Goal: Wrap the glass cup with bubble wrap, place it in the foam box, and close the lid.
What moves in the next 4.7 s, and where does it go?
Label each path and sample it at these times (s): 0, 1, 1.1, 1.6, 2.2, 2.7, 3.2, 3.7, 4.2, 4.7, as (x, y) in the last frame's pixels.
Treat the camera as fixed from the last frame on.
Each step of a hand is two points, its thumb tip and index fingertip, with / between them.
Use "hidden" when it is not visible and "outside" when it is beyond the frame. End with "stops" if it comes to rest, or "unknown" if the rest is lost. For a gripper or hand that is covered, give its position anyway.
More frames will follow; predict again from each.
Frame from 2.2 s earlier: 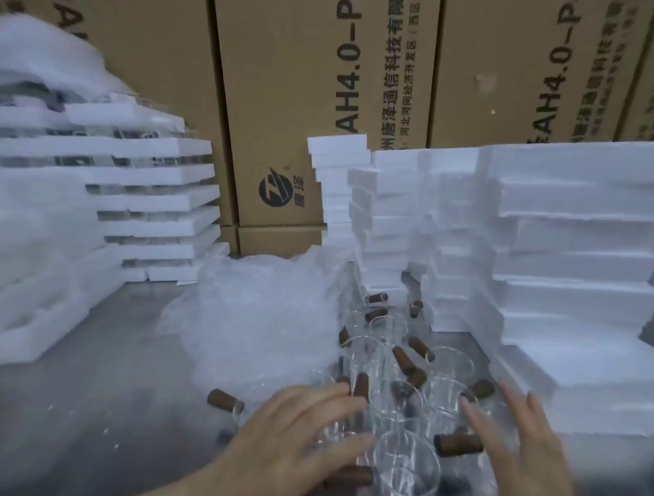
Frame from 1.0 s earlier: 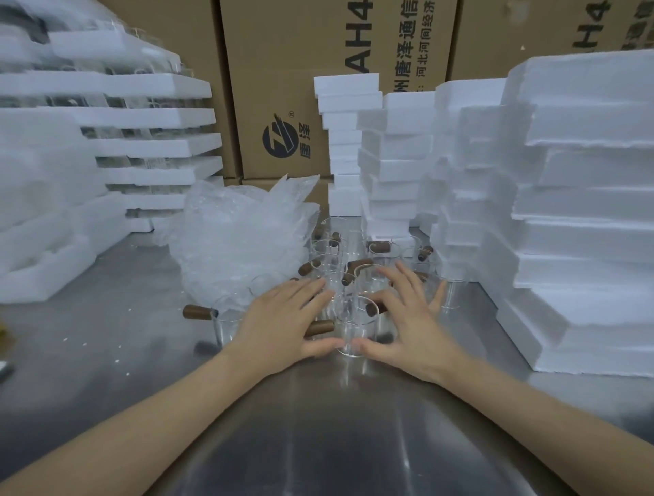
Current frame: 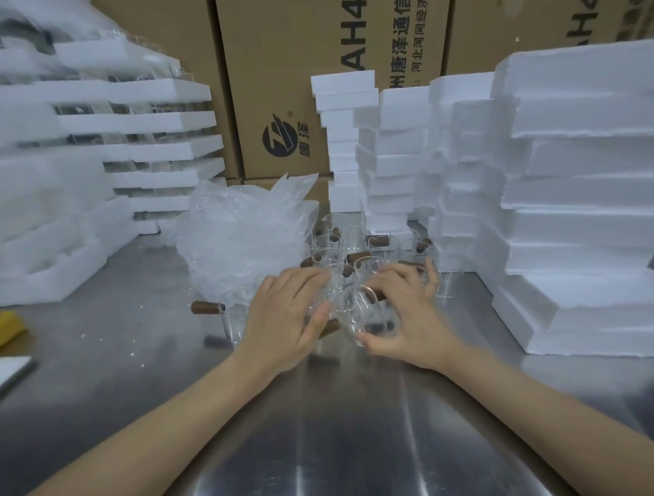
glass cup with wooden handle: (368, 312) (363, 262) (373, 263) (401, 276) (388, 284) (391, 283) (401, 262) (433, 251) (389, 277) hidden
bubble wrap sheet: hidden (245, 156) (262, 152) (318, 217) (328, 225) (334, 264) (335, 270) (337, 245) (347, 263) (355, 218)
left hand: (327, 295)/(327, 277) (231, 164)/(240, 191) (262, 171)/(264, 179) (302, 249)/(305, 223) (273, 234)/(280, 215) (340, 267)/(325, 297) (329, 289)/(351, 278) (343, 269)/(332, 274) (348, 252)/(356, 256) (382, 284)/(393, 266)
right hand: (353, 333)/(361, 291) (370, 264)/(378, 276) (377, 251)/(377, 277) (416, 240)/(379, 256) (389, 262)/(373, 264) (378, 263)/(368, 265) (415, 227)/(405, 243) (452, 222)/(426, 225) (385, 266)/(391, 277) (375, 273)/(375, 281)

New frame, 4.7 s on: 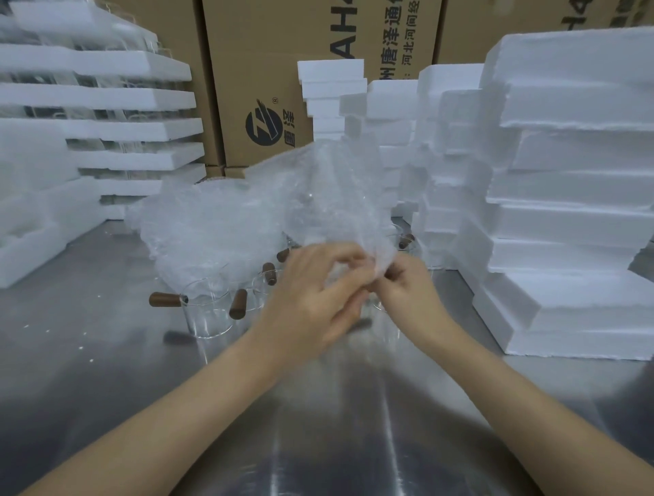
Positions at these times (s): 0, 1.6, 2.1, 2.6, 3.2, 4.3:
glass cup with wooden handle: hidden hidden hidden (342, 265) (347, 269) (359, 278)
bubble wrap sheet: (332, 205) hidden (386, 275) (371, 265) (361, 251) (369, 260)

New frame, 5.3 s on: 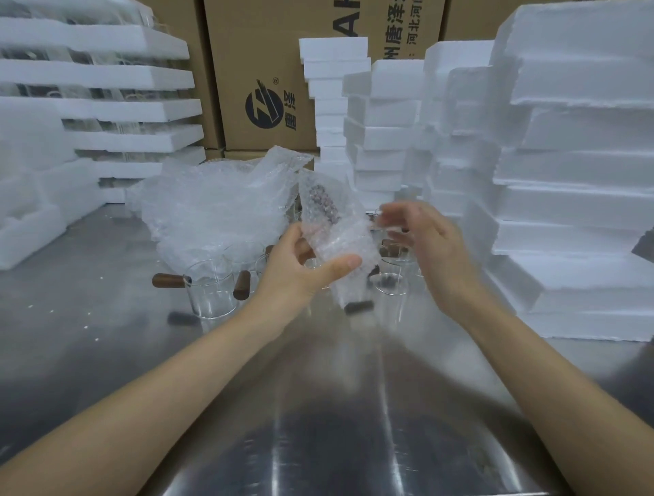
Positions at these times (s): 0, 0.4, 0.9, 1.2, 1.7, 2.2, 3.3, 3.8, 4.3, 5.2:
glass cup with wooden handle: (340, 245) (336, 233) (337, 262) (348, 262) (340, 276) (337, 287) (362, 241) (354, 242) (338, 259) (340, 271)
bubble wrap sheet: (337, 235) (330, 225) (335, 256) (344, 256) (337, 271) (335, 282) (362, 236) (351, 244) (338, 256) (338, 271)
left hand: (360, 261)/(331, 228) (364, 252)/(325, 222) (327, 220)/(345, 230) (336, 225)/(339, 249) (332, 248)/(314, 269) (329, 267)/(348, 276) (343, 238)/(326, 188) (316, 213)/(327, 192) (363, 263)/(332, 242) (357, 294)/(352, 293)
right hand: (404, 204)/(376, 212) (360, 250)/(363, 199) (321, 299)/(348, 225) (333, 296)/(342, 229) (332, 303)/(335, 240) (340, 300)/(309, 240) (345, 263)/(377, 220) (391, 214)/(370, 222) (359, 244)/(362, 255) (352, 258)/(360, 264)

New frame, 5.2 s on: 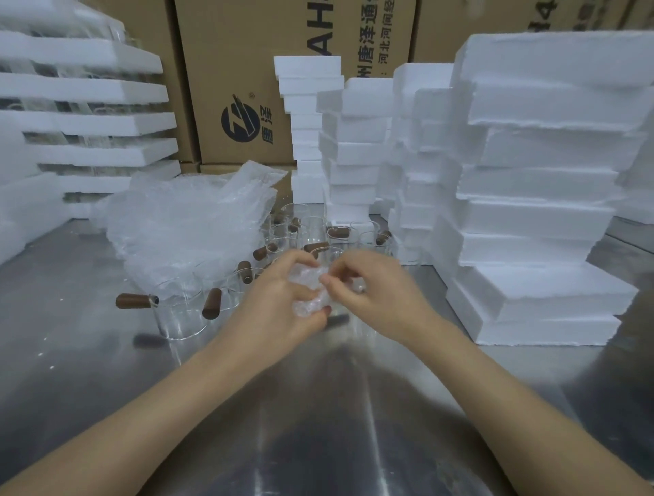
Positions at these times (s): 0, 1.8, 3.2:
glass cup with wooden handle: (312, 286) (290, 243) (301, 280)
bubble wrap sheet: (310, 286) (289, 242) (303, 279)
white foam box base: (557, 59) (371, 381) (303, 325)
left hand: (330, 308)/(325, 308) (310, 254)/(305, 251) (324, 295)/(300, 267)
right hand: (323, 273)/(331, 279) (349, 261)/(351, 273) (360, 294)/(383, 300)

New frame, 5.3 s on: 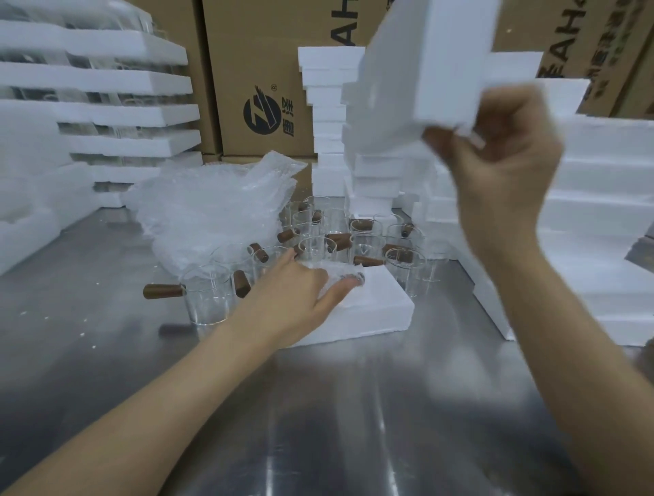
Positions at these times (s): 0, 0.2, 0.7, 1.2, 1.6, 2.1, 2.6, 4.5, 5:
white foam box base: (349, 307) (349, 307) (349, 307) (349, 307) (349, 307) (345, 332) (357, 335) (107, 282) (96, 292)
white foam box lid: (424, 66) (368, 173) (354, 242) (347, 268) (346, 277) (344, 285) (360, 287) (104, 242) (97, 249)
left hand: (354, 277)/(307, 306) (334, 231)/(312, 241) (327, 274)/(305, 210) (310, 302)/(303, 238) (298, 323)/(296, 248) (293, 323)/(291, 249) (315, 332)/(310, 261) (135, 273)/(14, 248) (226, 208)/(218, 208)
right hand: (455, 149)/(496, 138) (416, 199)/(418, 192) (408, 215)/(391, 202) (388, 251)/(377, 240) (383, 266)/(379, 248) (393, 285)/(378, 254) (413, 282)/(391, 258) (380, 261)/(369, 262) (335, 304)/(325, 308)

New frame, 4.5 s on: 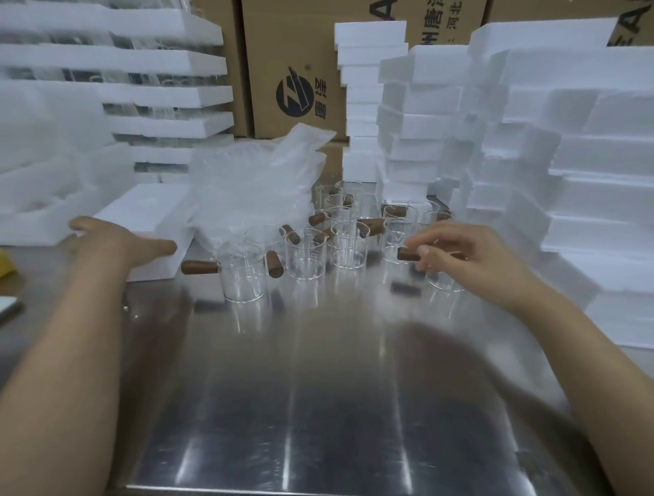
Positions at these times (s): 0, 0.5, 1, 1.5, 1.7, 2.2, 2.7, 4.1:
glass cup with wooden handle: (305, 254) (305, 254) (317, 265) (361, 283) (372, 268) (378, 251) (379, 252) (365, 253)
left hand: (173, 249)/(66, 220) (262, 187)/(254, 187) (339, 263)/(330, 266) (369, 290)/(367, 285) (376, 285)/(380, 239) (377, 277)/(362, 227) (371, 277)/(361, 225) (394, 298)/(363, 231)
right hand: (418, 247)/(406, 247) (367, 288)/(357, 292) (376, 280)/(362, 276) (359, 301)/(364, 250) (362, 288)/(373, 240) (368, 275)/(390, 228) (366, 276)/(391, 228) (368, 273)/(378, 228)

